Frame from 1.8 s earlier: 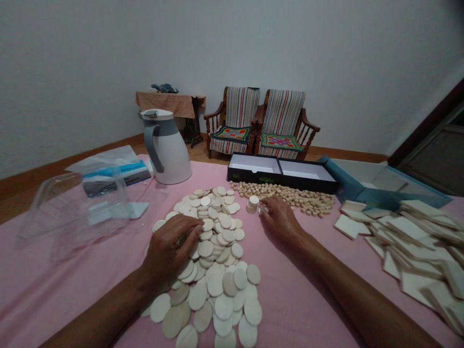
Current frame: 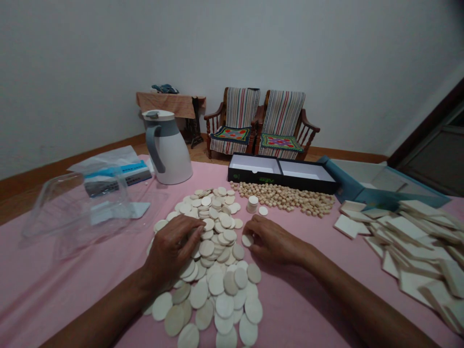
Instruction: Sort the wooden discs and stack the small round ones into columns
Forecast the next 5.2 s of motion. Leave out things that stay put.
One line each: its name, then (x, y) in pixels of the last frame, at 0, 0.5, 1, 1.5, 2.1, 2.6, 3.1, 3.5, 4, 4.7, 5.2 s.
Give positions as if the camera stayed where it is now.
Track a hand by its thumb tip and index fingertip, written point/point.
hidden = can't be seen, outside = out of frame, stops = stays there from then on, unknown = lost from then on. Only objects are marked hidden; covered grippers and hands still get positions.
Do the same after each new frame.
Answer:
small round wooden disc: (247, 240) (265, 208) (265, 208) (265, 208) hidden hidden hidden hidden hidden hidden hidden
small round wooden disc: (238, 223) (238, 223) (238, 223) (247, 229) (268, 206) (264, 208) (263, 208) (264, 208) (264, 208) (264, 208) hidden
small round wooden disc: (238, 251) (238, 251) (238, 251) (238, 251) (238, 251) (238, 251) (238, 251) (240, 251) (244, 249) (245, 246) (257, 220)
right hand: (255, 242)/(249, 240) (268, 212)/(270, 213) (251, 223)/(245, 219) (249, 234)/(246, 225) (270, 211)/(267, 204) (271, 212)/(265, 203) (270, 213)/(267, 207) (245, 262)/(241, 248) (247, 255)/(242, 250) (256, 249)/(250, 247) (263, 226)/(259, 221)

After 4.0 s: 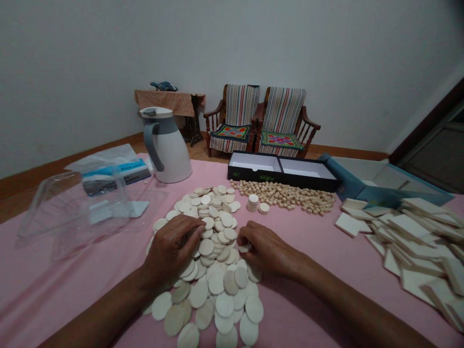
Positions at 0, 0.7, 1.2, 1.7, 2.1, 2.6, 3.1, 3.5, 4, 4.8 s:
small round wooden disc: (244, 248) (245, 245) (257, 219) (261, 206) (264, 207) (264, 207) hidden hidden hidden hidden
small round wooden disc: (254, 274) (254, 274) (254, 274) (254, 274) (256, 278) (261, 235) (263, 203) stops
small round wooden disc: hidden hidden hidden hidden hidden hidden hidden hidden (248, 275) (253, 241)
right hand: (247, 254)/(242, 249) (256, 248)/(250, 246) (263, 225)/(259, 220) (266, 208)/(264, 204) (271, 276)/(259, 261) (268, 241)/(262, 234) (265, 205)/(265, 201) (259, 273)/(242, 264) (263, 250)/(253, 246) (267, 244)/(258, 242)

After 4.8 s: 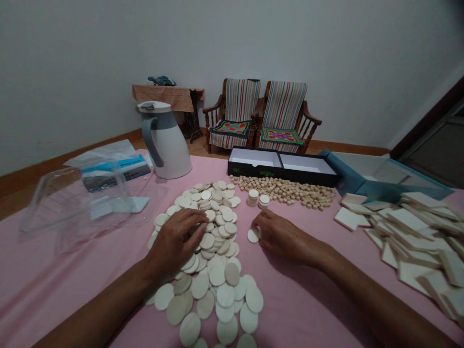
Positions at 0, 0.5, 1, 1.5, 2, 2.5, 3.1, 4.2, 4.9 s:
small round wooden disc: (258, 232) (266, 232) (266, 196) (265, 198) hidden hidden hidden hidden hidden
small round wooden disc: (253, 235) (253, 235) (253, 235) (252, 235) (263, 209) (265, 196) stops
right hand: (266, 238)/(258, 236) (269, 238)/(265, 233) (268, 201)/(266, 197) (258, 232)/(254, 226) (265, 215)/(262, 210) (268, 199)/(266, 191) (264, 205)/(260, 197) (258, 226)/(251, 230) (261, 223)/(258, 217)

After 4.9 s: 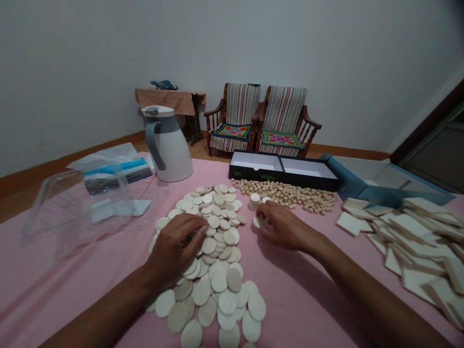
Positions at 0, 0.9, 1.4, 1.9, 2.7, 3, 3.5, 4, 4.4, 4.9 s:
small round wooden disc: (257, 221) (266, 199) stops
small round wooden disc: (241, 219) (241, 219) (243, 223) (253, 231) (280, 211) (284, 213) (284, 213) hidden hidden hidden
small round wooden disc: hidden hidden hidden hidden (252, 292) (252, 292) (251, 248) (275, 205) (276, 209) (281, 214)
left hand: (205, 231)/(209, 229) (205, 231)/(209, 229) (205, 230)/(209, 229) (205, 233)/(210, 229) (230, 239)/(234, 239) (227, 238)/(231, 237) stops
right hand: (263, 227)/(260, 222) (267, 202)/(268, 200) (247, 226)/(243, 225) (256, 237)/(255, 238) (281, 216)/(279, 217) (256, 293)/(246, 270) (257, 257)/(249, 249) (277, 208)/(278, 207) (276, 212)/(276, 208) (247, 241)/(236, 233)

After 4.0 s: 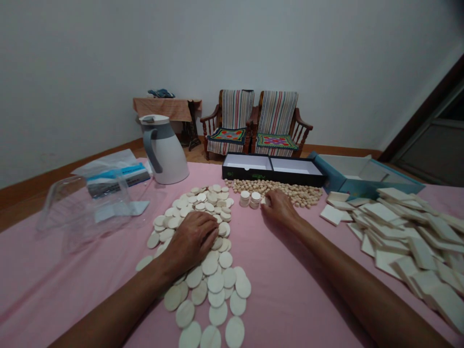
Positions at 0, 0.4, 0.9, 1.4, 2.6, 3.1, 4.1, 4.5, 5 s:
small round wooden disc: hidden hidden (223, 228) (223, 235) hidden (265, 205) hidden hidden hidden
right hand: (266, 203)/(267, 203) (265, 207)/(265, 204) (235, 232)/(226, 225) (227, 243)/(221, 233) (245, 213)/(241, 212) (249, 229)/(242, 232) (269, 203)/(270, 203) (271, 200)/(272, 200) (274, 210)/(269, 206)

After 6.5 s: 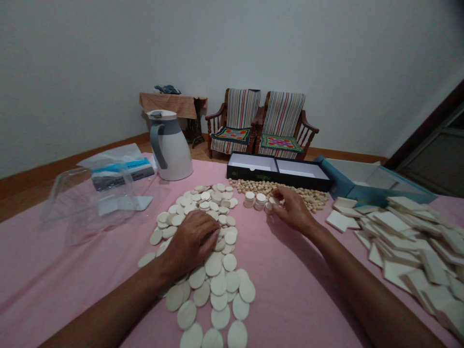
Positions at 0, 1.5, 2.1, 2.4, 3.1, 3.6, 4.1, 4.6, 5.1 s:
small round wooden disc: (231, 237) (234, 239) (274, 202) (273, 202) (272, 203) hidden hidden hidden hidden
small round wooden disc: hidden hidden (235, 234) (235, 234) (248, 219) (273, 201) (272, 202) (272, 202) hidden
small round wooden disc: hidden hidden (231, 221) (231, 221) (231, 221) (231, 221) (231, 221) (247, 223) (280, 198)
right hand: (275, 204)/(272, 197) (241, 247)/(232, 240) (277, 208)/(271, 196) (270, 207)/(265, 201) (253, 227)/(246, 217) (279, 208)/(270, 195) (240, 229)/(227, 219) (246, 226)/(240, 221) (287, 197)/(281, 196)

